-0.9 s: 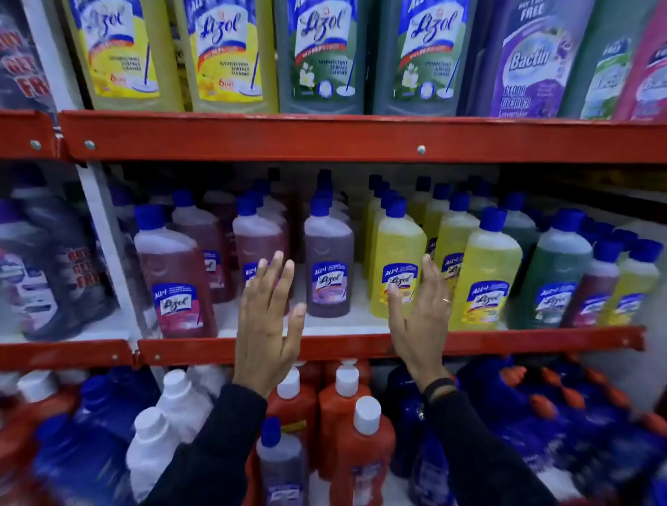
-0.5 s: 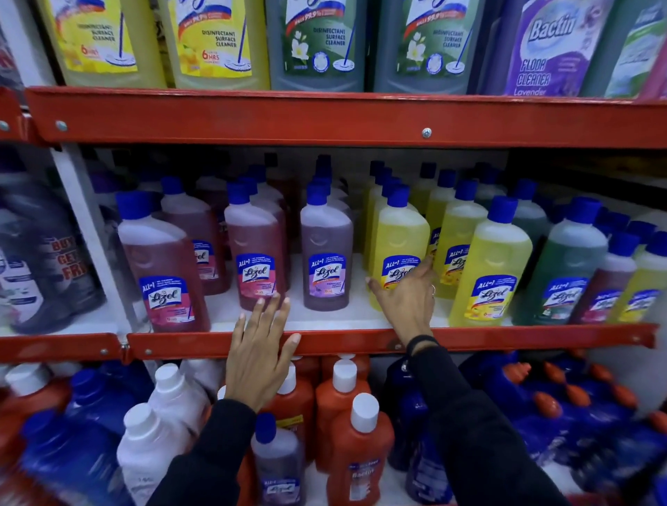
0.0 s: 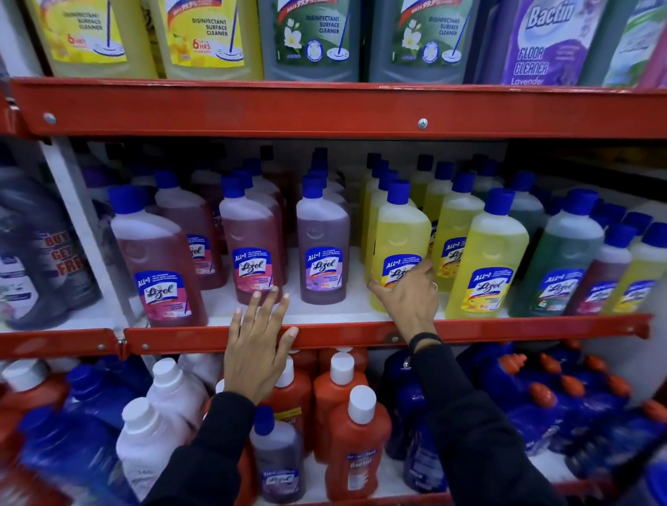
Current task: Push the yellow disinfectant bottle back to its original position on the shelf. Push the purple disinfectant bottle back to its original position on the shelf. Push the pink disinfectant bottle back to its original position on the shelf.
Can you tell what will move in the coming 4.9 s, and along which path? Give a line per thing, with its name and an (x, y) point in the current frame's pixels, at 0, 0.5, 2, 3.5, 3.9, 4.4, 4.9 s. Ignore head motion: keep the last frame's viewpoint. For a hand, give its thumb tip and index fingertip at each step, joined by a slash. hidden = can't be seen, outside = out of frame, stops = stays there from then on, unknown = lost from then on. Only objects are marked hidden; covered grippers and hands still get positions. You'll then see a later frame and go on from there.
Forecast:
purple Lizol disinfectant bottle: (323, 245) (323, 245) (330, 257) stops
pink Lizol disinfectant bottle: (251, 244) (251, 244) (251, 244) (251, 257) (247, 260) (236, 262) (239, 263)
left hand: (292, 323)/(285, 297) (292, 327)/(284, 299) (258, 348)/(248, 308) (206, 368)/(196, 328) (207, 347)/(203, 308) (171, 295)/(205, 268) (194, 292)/(212, 274)
right hand: (368, 279)/(423, 261) (374, 293)/(437, 268) (301, 294)/(360, 268) (217, 295)/(280, 262) (215, 290)/(279, 275) (267, 287)/(257, 304) (289, 291)/(273, 285)

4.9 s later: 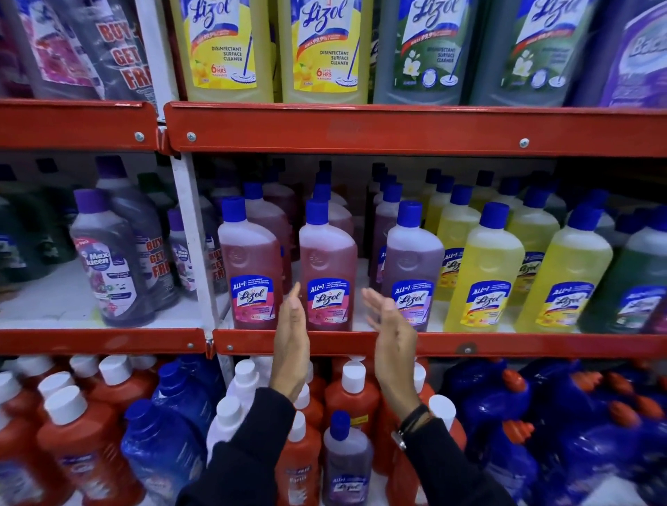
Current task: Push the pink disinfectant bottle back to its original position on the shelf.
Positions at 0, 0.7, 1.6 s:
left hand: (298, 295)/(302, 280) (376, 294)/(382, 275) (478, 289)/(465, 273)
right hand: (388, 297)/(363, 292) (445, 302)/(429, 289) (537, 306)/(502, 287)

